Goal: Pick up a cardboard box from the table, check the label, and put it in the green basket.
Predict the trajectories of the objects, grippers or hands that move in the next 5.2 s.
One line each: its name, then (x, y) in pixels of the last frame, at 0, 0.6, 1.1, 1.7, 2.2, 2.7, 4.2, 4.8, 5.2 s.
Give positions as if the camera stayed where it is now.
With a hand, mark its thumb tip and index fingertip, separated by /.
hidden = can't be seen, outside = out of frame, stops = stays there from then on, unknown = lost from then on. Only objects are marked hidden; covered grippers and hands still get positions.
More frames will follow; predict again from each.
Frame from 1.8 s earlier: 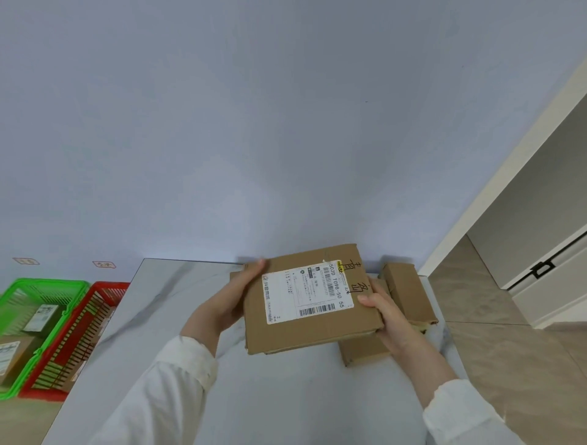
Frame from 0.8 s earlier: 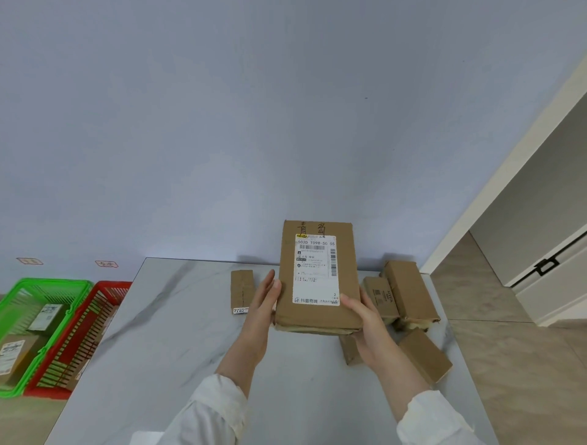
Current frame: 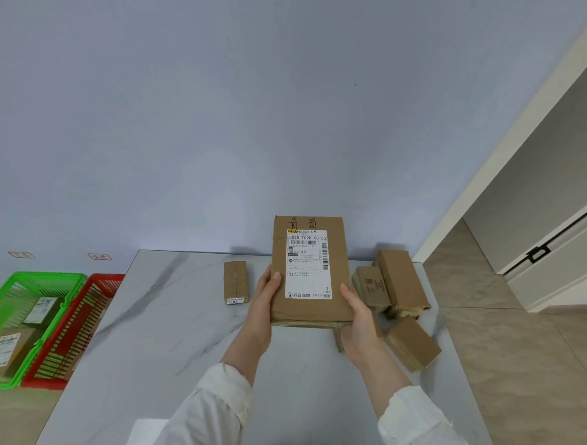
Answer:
large flat cardboard box with white label: (310, 270) (306, 273) (168, 330) outside outside outside (45, 302) (59, 310) (65, 316)
left hand: (283, 273)/(285, 264) (284, 287)/(279, 274) (129, 362)/(138, 340) outside outside outside (26, 311)/(34, 305) (39, 317)/(46, 311) (45, 324)/(48, 317)
right hand: (336, 286)/(327, 273) (332, 288)/(323, 276) (200, 332)/(195, 319) outside outside outside (44, 308)/(59, 299) (61, 316)/(75, 310) (66, 326)/(76, 314)

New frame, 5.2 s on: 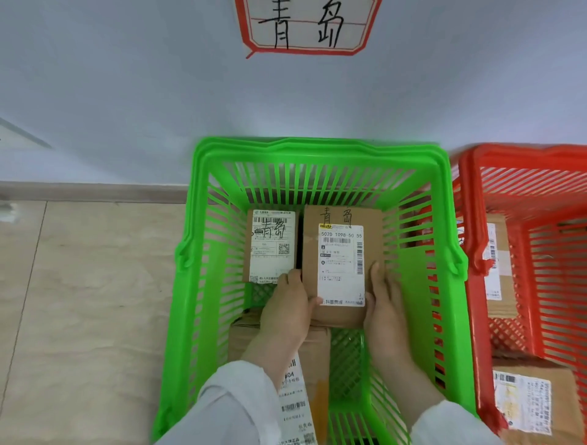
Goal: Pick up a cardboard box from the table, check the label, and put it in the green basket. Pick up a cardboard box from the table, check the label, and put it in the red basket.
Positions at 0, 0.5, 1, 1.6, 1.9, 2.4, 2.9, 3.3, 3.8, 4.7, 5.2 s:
cardboard box with orange tape: (286, 390) (286, 390) (286, 390) (281, 394) (281, 386) (278, 369) stops
left hand: (319, 295)/(299, 268) (338, 272)/(329, 238) (336, 269)/(328, 233) (289, 339)/(281, 313) (291, 330)/(282, 309) outside/(307, 405) unknown
right hand: (365, 294)/(373, 260) (346, 268)/(358, 240) (343, 270)/(355, 238) (306, 373)/(318, 352) (311, 365)/(315, 353) outside/(441, 431) unknown

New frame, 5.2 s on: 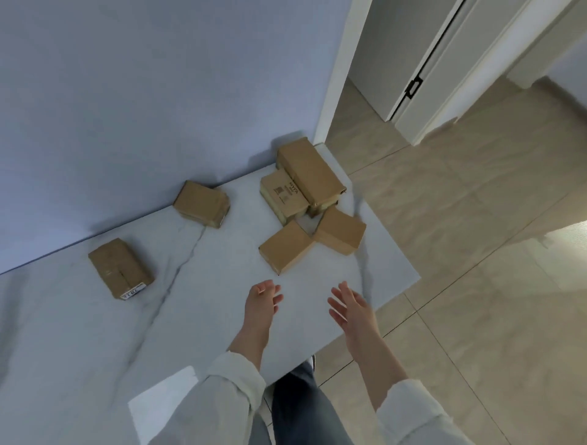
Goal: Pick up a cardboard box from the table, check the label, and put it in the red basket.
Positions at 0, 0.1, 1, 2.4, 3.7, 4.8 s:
narrow cardboard box with QR-code label: (286, 246) (286, 246) (284, 250) (151, 273) (165, 257) (167, 239)
left hand: (271, 284)/(274, 282) (270, 274)/(273, 274) (268, 248)/(263, 256) (51, 246)/(58, 231) (108, 264)/(95, 231) (124, 248)/(117, 225)
right hand: (341, 282)/(335, 286) (340, 267)/(335, 273) (284, 237)/(295, 223) (151, 264)/(145, 244) (177, 222)/(170, 211) (192, 229)/(186, 208)

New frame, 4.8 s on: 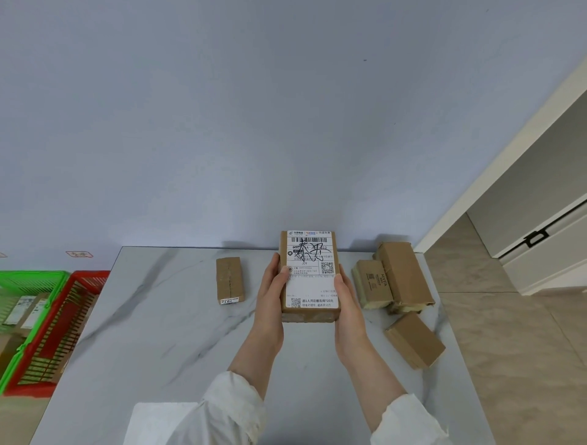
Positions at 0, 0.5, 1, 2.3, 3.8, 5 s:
narrow cardboard box with QR-code label: (309, 274) (309, 281) (199, 339) outside (114, 302) (98, 295)
left hand: (289, 268)/(285, 253) (297, 280)/(285, 261) (161, 354)/(154, 341) outside (86, 306)/(88, 299) (76, 286)/(87, 279)
right hand: (331, 276)/(328, 261) (330, 281)/(328, 267) (208, 334)/(208, 321) outside (103, 308)/(113, 303) (84, 289)/(98, 280)

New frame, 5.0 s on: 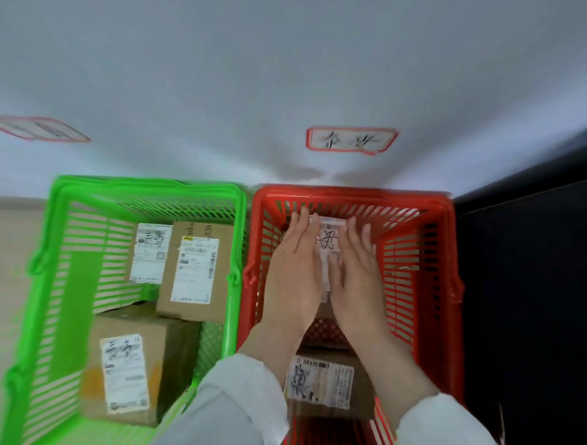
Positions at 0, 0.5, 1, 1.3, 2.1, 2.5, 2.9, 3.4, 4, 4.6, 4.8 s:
narrow cardboard box with QR-code label: (328, 250) (320, 261) stops

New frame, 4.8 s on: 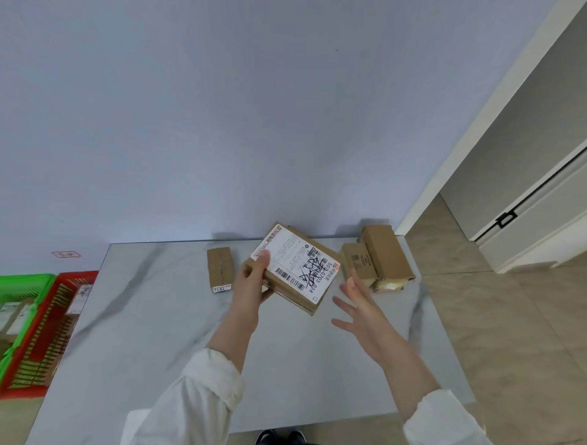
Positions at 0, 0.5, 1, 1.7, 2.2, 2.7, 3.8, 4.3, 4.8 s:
small cardboard box with orange-marked label: (293, 267) (314, 311) (292, 273) (299, 291) (269, 314) (26, 432) outside (26, 324) (67, 363)
left hand: (269, 252)/(269, 260) (288, 284)/(281, 265) (274, 281)/(279, 274) (280, 306)/(269, 287) (251, 332)/(242, 317) outside outside outside/(7, 329) (48, 369)/(51, 361)
right hand: (344, 282)/(345, 266) (332, 301)/(330, 265) (315, 290)/(328, 268) (315, 307)/(325, 286) (284, 331)/(293, 306) (45, 443)/(65, 400) outside (12, 337)/(30, 326) (62, 376)/(75, 361)

